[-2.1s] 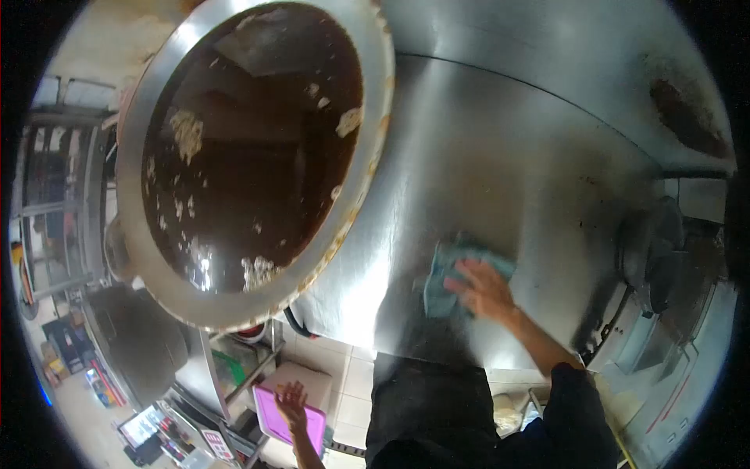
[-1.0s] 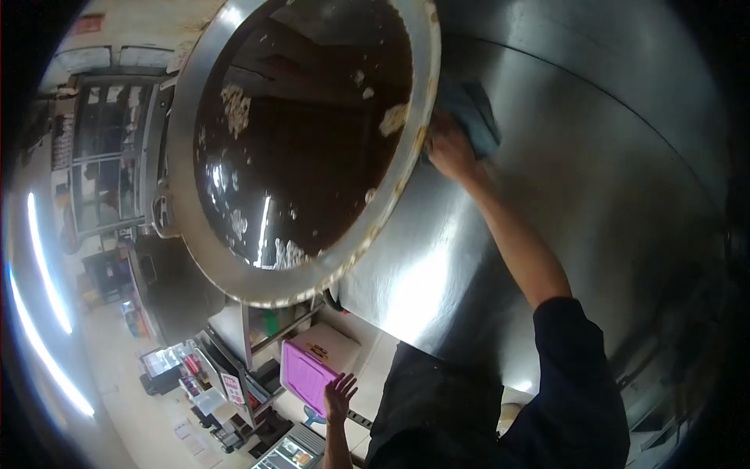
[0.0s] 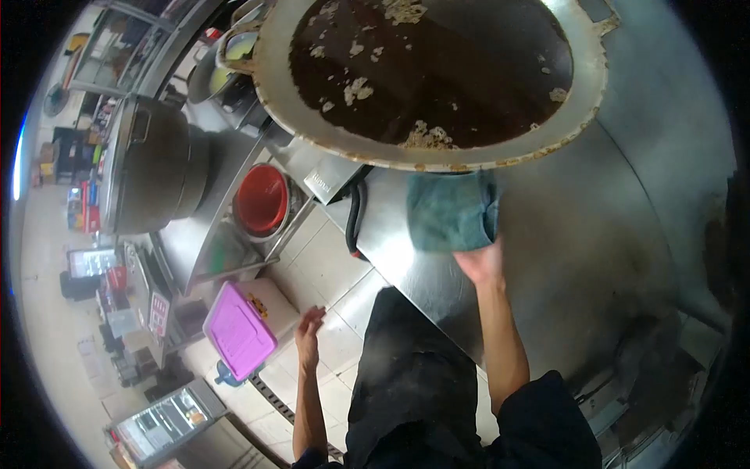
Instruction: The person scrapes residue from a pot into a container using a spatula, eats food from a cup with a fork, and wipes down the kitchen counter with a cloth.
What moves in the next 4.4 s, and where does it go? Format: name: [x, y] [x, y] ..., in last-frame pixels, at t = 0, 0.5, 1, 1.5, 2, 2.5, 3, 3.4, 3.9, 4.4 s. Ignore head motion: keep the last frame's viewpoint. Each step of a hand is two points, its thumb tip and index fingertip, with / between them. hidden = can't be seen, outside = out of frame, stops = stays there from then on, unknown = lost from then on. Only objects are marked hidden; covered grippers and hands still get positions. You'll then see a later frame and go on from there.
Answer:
blue-green cleaning cloth: [452, 211] [502, 140] [499, 118] [496, 145] hidden hidden hidden hidden hidden hidden
steel gas burner: [322, 174] [322, 174] [322, 174] [321, 197] [329, 207] [332, 208] [335, 206] [342, 204] [349, 206] [372, 196]
left hand: [314, 318]/[316, 307] [328, 212]/[310, 183] [331, 208]/[317, 178] [340, 210]/[325, 177] [346, 209]/[330, 184] [351, 211]/[329, 179] [348, 210]/[322, 180] [352, 214]/[325, 183] [354, 213]/[325, 183] [353, 219]/[327, 191]
right hand: [487, 217]/[466, 204] [509, 139]/[500, 135] [513, 94]/[507, 88] [502, 103]/[499, 91] [499, 89]/[491, 84] [508, 94]/[499, 89] [519, 119]/[509, 113] [522, 127]/[513, 120] [525, 141]/[517, 134] [530, 158]/[522, 149]

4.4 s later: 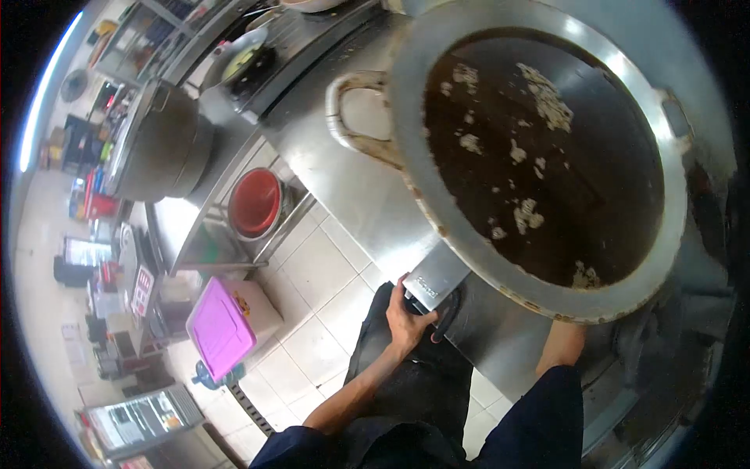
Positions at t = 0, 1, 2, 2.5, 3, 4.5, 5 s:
blue-green cleaning cloth: hidden [373, 212] [400, 148] [481, 65] [466, 49] [373, 28] [334, 39]
large wok of dark oil: [541, 158] [568, 136] stops
steel gas burner: [439, 274] [538, 251] stops
left hand: [432, 310]/[406, 276] [258, 219]/[254, 202] [233, 191]/[238, 187] [254, 192]/[262, 196] [255, 164]/[264, 169] [254, 201]/[264, 207] [283, 170]/[288, 173]
right hand: [599, 260]/[591, 246] [414, 232]/[410, 206] [387, 142]/[415, 142] [469, 61]/[484, 58] [466, 41]/[475, 46] [371, 30]/[371, 25] [342, 31]/[349, 37]

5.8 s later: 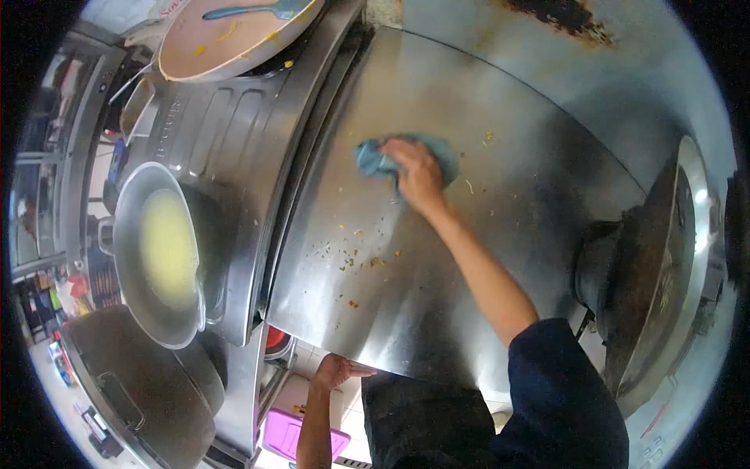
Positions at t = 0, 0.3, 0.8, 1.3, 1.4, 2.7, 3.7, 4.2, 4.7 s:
blue-green cleaning cloth: [404, 159] [374, 227] [509, 111] [392, 278] [441, 248] [479, 368] [431, 301] [351, 347] [371, 349]
yellow food crumbs: [363, 258] [363, 258] [363, 258] [369, 287] [363, 280] stops
left hand: [344, 346]/[366, 349] [347, 346]/[366, 351] [339, 336]/[362, 338] [345, 345]/[364, 353] [343, 343]/[364, 353] [350, 351]/[369, 356] [346, 342]/[365, 345] [336, 337]/[356, 341] [330, 335]/[350, 341]
right hand: [404, 165]/[387, 149] [394, 221]/[387, 210] [502, 108]/[512, 95] [404, 272]/[400, 259] [461, 245]/[463, 247] [473, 371]/[483, 362] [444, 302]/[454, 287] [372, 354]/[355, 342] [383, 347]/[388, 339]

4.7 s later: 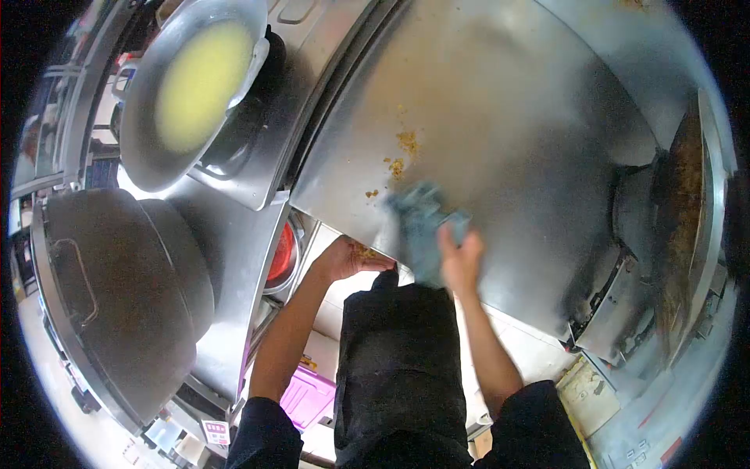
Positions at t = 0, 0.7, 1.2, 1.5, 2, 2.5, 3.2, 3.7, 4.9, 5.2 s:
blue-green cleaning cloth: [424, 230] [371, 171] [354, 256] [523, 147] [441, 16] [331, 245] [435, 23] [435, 24] outside [451, 77]
yellow food crumbs: [401, 152] [378, 201] [361, 232] [354, 247] [353, 257] [347, 263] [339, 272] [346, 268] [358, 287] [354, 283]
left hand: [363, 228]/[386, 239] [356, 221]/[382, 235] [338, 229]/[354, 229] [347, 225]/[368, 233] [338, 219]/[362, 221] [314, 231]/[337, 225] [329, 255]/[347, 254] [335, 254]/[341, 258] [346, 274]/[354, 272] [351, 247]/[363, 239]
right hand: [442, 223]/[444, 220] [386, 173]/[368, 159] [369, 252]/[354, 235] [533, 138]/[530, 135] [456, 23]/[451, 6] [341, 243]/[320, 227] [424, 18]/[418, 7] [423, 14]/[425, 4] outside [464, 77]/[452, 55]

